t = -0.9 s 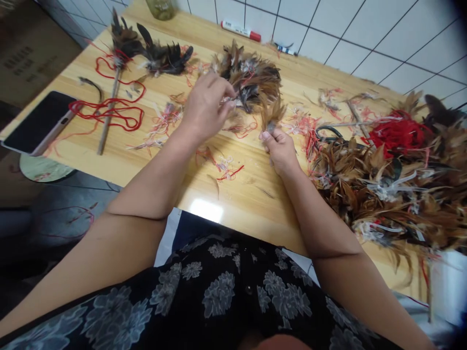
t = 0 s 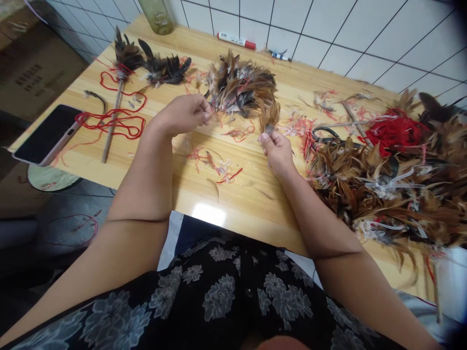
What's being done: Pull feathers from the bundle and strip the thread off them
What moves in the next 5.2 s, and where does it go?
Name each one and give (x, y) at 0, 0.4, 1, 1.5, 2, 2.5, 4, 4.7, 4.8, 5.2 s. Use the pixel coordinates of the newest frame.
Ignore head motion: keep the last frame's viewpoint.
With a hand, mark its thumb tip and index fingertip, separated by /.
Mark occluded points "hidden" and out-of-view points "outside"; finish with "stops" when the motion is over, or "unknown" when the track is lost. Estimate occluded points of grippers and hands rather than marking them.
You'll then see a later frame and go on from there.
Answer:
small bunch of brown feathers: (269, 118) (259, 118) (251, 123) (258, 125) (269, 121) (260, 123) (264, 119) stops
left hand: (215, 119)/(206, 117) (236, 144)/(233, 143) (248, 143)/(243, 140) (254, 142)/(248, 138) (257, 132)/(246, 130) (258, 141)/(250, 135) (262, 132)/(247, 133) (251, 135)/(248, 128) (250, 131)/(244, 126) (254, 142)/(248, 136)
right hand: (255, 126)/(259, 141) (246, 130)/(254, 145) (238, 136)/(252, 149) (237, 141)/(252, 150) (251, 132)/(257, 143) (246, 140)/(250, 147) (249, 130)/(261, 146) (244, 135)/(257, 146) (246, 134)/(258, 146) (248, 132)/(258, 143)

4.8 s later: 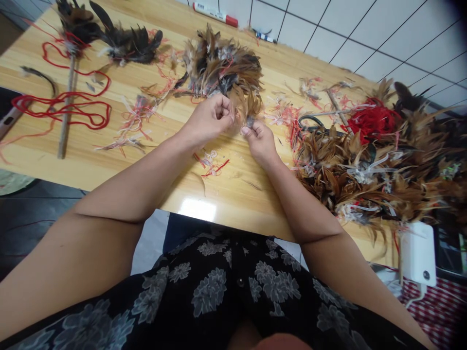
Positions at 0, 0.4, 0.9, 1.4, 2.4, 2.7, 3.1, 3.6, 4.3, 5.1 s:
small bunch of brown feathers: (249, 107) (251, 107) (246, 112) (239, 113) (239, 111) (250, 108) (260, 100) (259, 103) (251, 108) (254, 109)
left hand: (235, 120)/(229, 114) (240, 131)/(234, 124) (236, 132)/(235, 132) (244, 132)/(238, 132) (251, 133)/(242, 126) (222, 96)/(216, 85) (181, 93)/(176, 85) (217, 97)/(205, 96) (252, 125)/(238, 121) (252, 122)/(242, 120)
right hand: (231, 122)/(244, 135) (233, 120)/(245, 133) (236, 127)/(245, 138) (232, 130)/(236, 140) (230, 130)/(240, 140) (239, 119)/(246, 135) (246, 113)/(251, 128) (246, 113)/(249, 128) (238, 125)/(243, 135) (235, 123)/(248, 134)

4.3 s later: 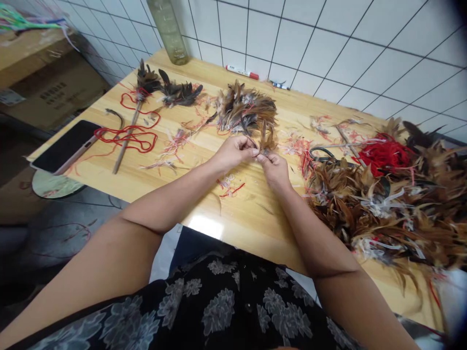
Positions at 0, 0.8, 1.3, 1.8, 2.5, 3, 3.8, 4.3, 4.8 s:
small bunch of brown feathers: (266, 141) (269, 142) (269, 143) (272, 140) (275, 137) (273, 137) (272, 138) (272, 138) (264, 139)
left hand: (267, 155)/(254, 151) (268, 154)/(258, 151) (268, 156)/(256, 152) (220, 127)/(220, 123) (221, 121)/(215, 120) (236, 137)/(228, 136) (225, 146)/(225, 142) (239, 133)/(227, 133) (260, 153)/(247, 151)

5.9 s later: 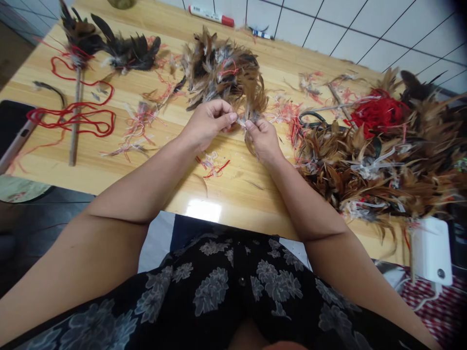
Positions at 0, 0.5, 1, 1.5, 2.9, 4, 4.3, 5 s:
small bunch of brown feathers: (254, 100) (248, 106) (262, 98) (259, 107) (249, 109) (244, 107) (237, 111) (237, 106)
left hand: (248, 115)/(228, 118) (244, 116)/(228, 118) (248, 116)/(233, 115) (247, 123)/(237, 123) (231, 122)/(234, 127) (246, 127)/(237, 132) (245, 128)/(237, 130) (250, 119)/(237, 122)
right hand: (234, 113)/(246, 128) (222, 121)/(242, 133) (229, 113)/(247, 126) (229, 113)/(244, 127) (230, 120)/(242, 129) (232, 126)/(239, 138) (239, 134)/(237, 141) (226, 121)/(239, 136)

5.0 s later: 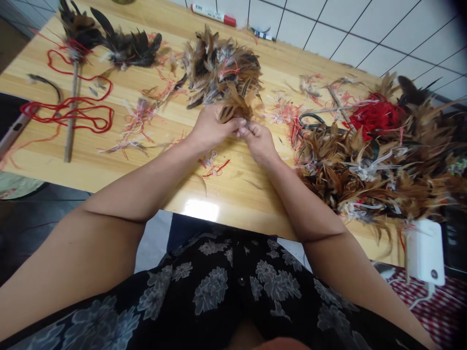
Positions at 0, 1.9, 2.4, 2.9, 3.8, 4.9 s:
small bunch of brown feathers: (238, 105) hidden (255, 100) (253, 101) (251, 102) (245, 105)
left hand: (251, 119)/(238, 121) (217, 116)/(217, 114) (240, 97)/(223, 103) (245, 122)/(237, 124) (242, 127)/(239, 130) (246, 123)/(234, 120)

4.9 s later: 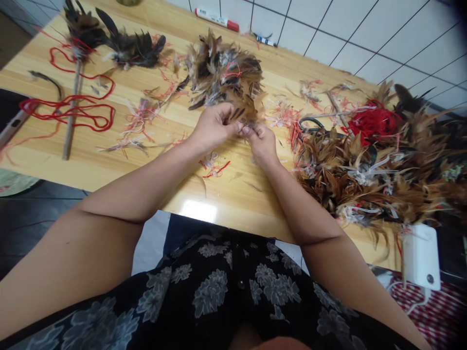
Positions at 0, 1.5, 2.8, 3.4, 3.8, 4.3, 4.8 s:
small bunch of brown feathers: (246, 108) (278, 95) hidden (266, 101) (245, 106) (246, 106) (245, 112)
left hand: (247, 126)/(235, 122) (219, 118)/(220, 115) (210, 124)/(206, 118) (229, 112)/(220, 107) (249, 127)/(230, 123) (254, 127)/(236, 123) (251, 133)/(236, 133)
right hand: (234, 122)/(240, 134) (256, 100)/(260, 123) unknown

